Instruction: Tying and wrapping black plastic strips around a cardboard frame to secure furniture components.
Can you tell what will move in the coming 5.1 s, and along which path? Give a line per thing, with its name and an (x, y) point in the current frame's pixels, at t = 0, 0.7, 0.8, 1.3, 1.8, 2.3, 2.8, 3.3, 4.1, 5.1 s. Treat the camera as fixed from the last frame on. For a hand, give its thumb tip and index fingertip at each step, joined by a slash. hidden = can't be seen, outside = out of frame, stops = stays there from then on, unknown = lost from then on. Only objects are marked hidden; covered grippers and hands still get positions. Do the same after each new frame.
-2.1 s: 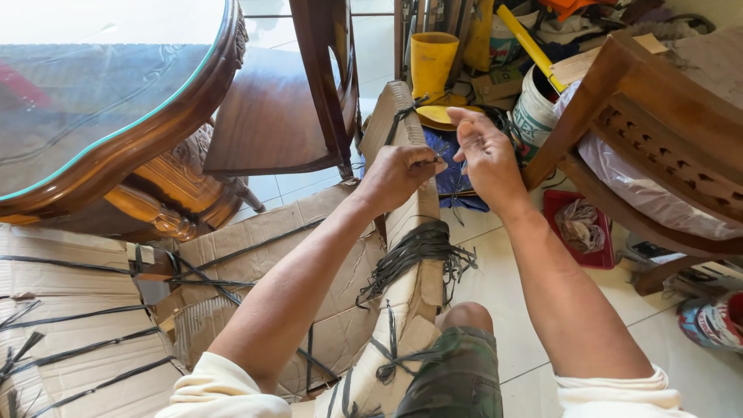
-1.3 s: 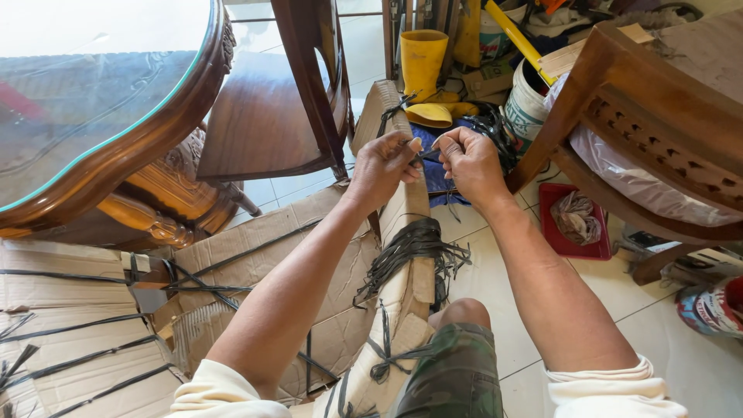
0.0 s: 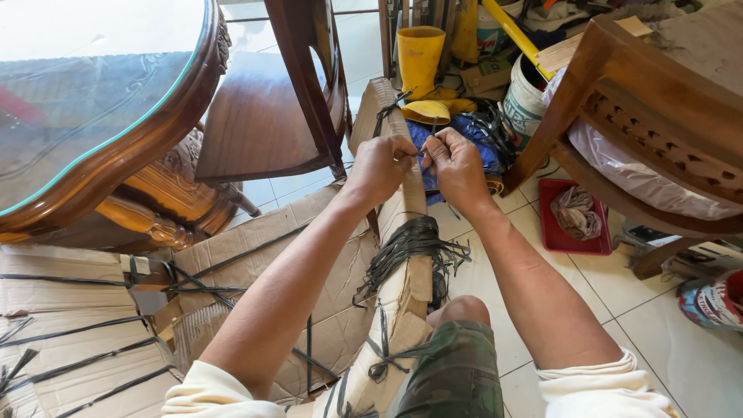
black plastic strip: (419, 153) (416, 153) (414, 151) (415, 151) (415, 157) (416, 157) (405, 158) (401, 163) (412, 162) (434, 155)
left hand: (412, 161)/(415, 149) (421, 159)/(424, 157) (421, 165)/(426, 166) (411, 139)/(416, 157) (408, 140)/(414, 156) (411, 145)/(411, 162) (401, 144)/(406, 159) (402, 135)/(396, 138) (406, 158)/(404, 173) (435, 160)/(433, 160)
right hand: (430, 139)/(425, 154) (417, 147)/(420, 148) (413, 144)/(417, 144) (418, 160)/(410, 134) (427, 152)/(424, 160) (423, 148)/(419, 149) (408, 163)/(404, 149) (416, 167)/(411, 172) (432, 164)/(431, 176) (440, 156)/(432, 162)

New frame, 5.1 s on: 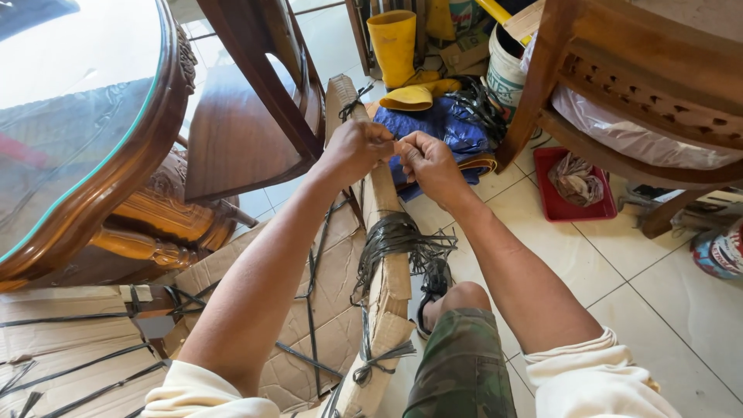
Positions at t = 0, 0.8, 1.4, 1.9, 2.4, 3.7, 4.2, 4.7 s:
black plastic strip: (395, 143) (394, 156) (402, 169) hidden hidden hidden (386, 154) (378, 150)
left hand: (396, 148)/(395, 149) (384, 150)/(382, 144) (390, 156)/(397, 153) (387, 155)/(399, 153) (385, 157)/(396, 155) (381, 154)/(388, 155) (362, 161)/(376, 154) (367, 144)/(360, 125)
right hand: (402, 143)/(395, 151) (407, 154)/(403, 166) (405, 151)/(395, 165) (396, 157)/(375, 150) (393, 156)/(376, 155) (384, 156)/(380, 153) (387, 159)/(387, 150) (387, 155)/(388, 156)

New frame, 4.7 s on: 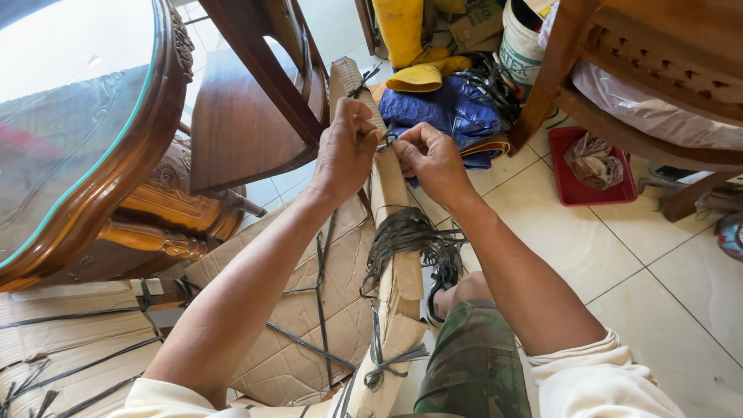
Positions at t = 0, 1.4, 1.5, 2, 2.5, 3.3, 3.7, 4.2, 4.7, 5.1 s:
black plastic strip: (388, 139) (387, 131) (386, 139) (384, 142) (407, 131) (394, 139) (390, 144) (392, 145) (405, 146) hidden
left hand: (376, 134)/(368, 113) (386, 136)/(387, 135) (385, 127)/(384, 133) (357, 137)/(362, 142) (395, 116)/(395, 120) (396, 130)/(397, 137) (387, 136)/(387, 134) (389, 144)/(382, 136) (384, 132)/(406, 123) (401, 140)/(404, 142)
right hand: (397, 144)/(399, 145) (413, 101)/(390, 112) (400, 122)/(392, 126) (394, 125)/(398, 136) (418, 126)/(417, 141) (403, 128)/(402, 146) (406, 144)/(408, 156) (398, 156)/(401, 165) (404, 142)/(399, 159) (401, 139)/(388, 135)

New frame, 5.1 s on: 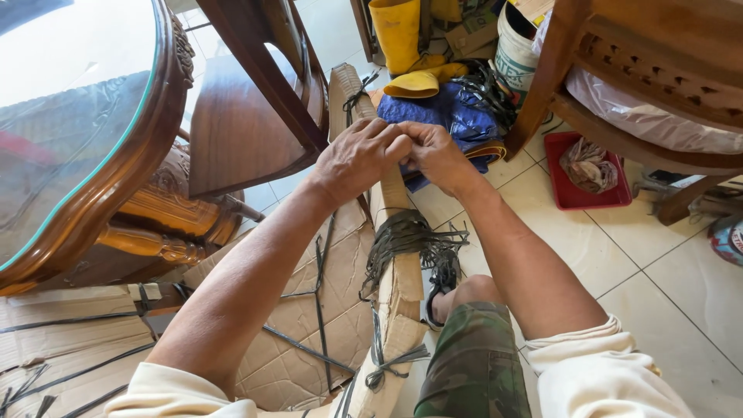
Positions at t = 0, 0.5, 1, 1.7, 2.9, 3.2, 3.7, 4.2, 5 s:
left hand: (397, 142)/(400, 144) (385, 136)/(395, 138) (379, 134)/(387, 142) (367, 145)/(365, 129) (377, 139)/(373, 144) (382, 144)/(382, 145) (381, 143)/(381, 149) (379, 144)/(380, 152) (378, 157)/(376, 138)
right hand: (397, 141)/(385, 137) (391, 132)/(387, 141) (394, 140)/(386, 143) (399, 146)/(394, 142) (394, 145)/(388, 142) (393, 144)/(390, 141) (394, 147)/(392, 144) (397, 139)/(394, 144) (400, 142)/(398, 146)

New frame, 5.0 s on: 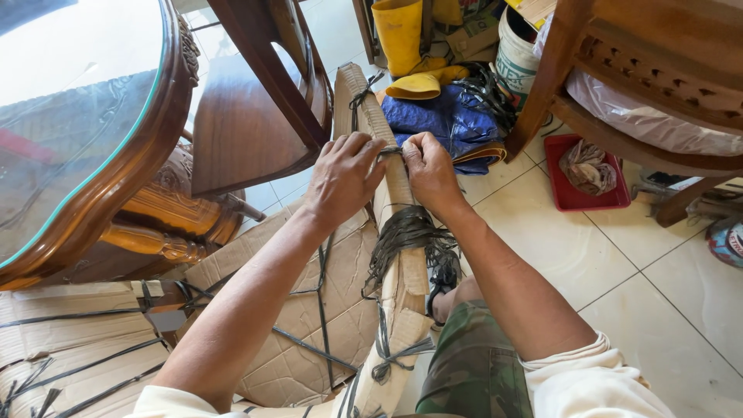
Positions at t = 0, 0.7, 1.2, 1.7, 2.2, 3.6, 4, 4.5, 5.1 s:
black plastic strip: hidden hidden hidden hidden hidden hidden hidden (459, 221) (428, 237)
left hand: (385, 161)/(383, 142) (391, 154)/(390, 153) (398, 151)/(395, 150) (395, 145)/(391, 131) (375, 237)/(364, 219) (408, 333)/(396, 288) (358, 307)/(347, 272) (351, 302)/(343, 267) (331, 307)/(324, 265)
right hand: (406, 146)/(404, 151) (407, 143)/(404, 152) (406, 143)/(401, 152) (420, 142)/(410, 147) (474, 287)/(485, 279) (507, 305)/(538, 265) (442, 256)/(445, 190) (457, 230)/(465, 227) (448, 241)/(439, 244)

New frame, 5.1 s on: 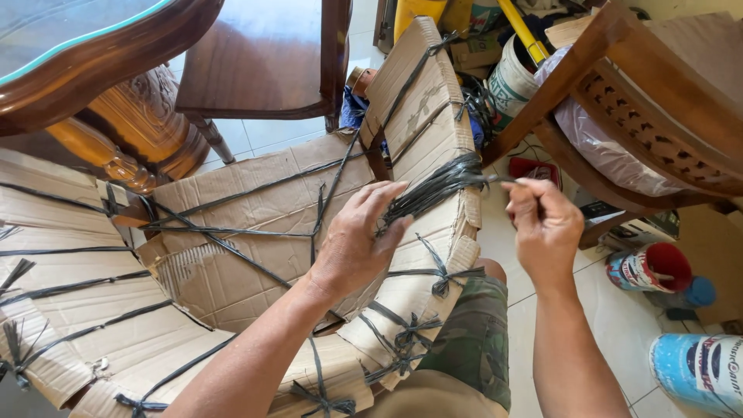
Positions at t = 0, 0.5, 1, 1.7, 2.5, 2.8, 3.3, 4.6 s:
black plastic strip: (495, 180) (448, 215) (355, 149) (375, 207) (409, 239) (345, 221) (363, 275) (442, 317)
left hand: (409, 217)/(406, 180) (382, 187)/(387, 212) (278, 150)/(296, 173) (326, 182)/(336, 199) (377, 240)/(367, 247) (337, 219)/(336, 230) (355, 277)/(353, 277) (399, 260)/(407, 263)
right hand: (515, 184)/(502, 188) (472, 225)/(467, 229) (506, 257)/(505, 259) (424, 245)/(421, 250) (438, 240)/(446, 242) (519, 231)/(517, 244) (434, 277)/(429, 287) (459, 329)/(450, 334)

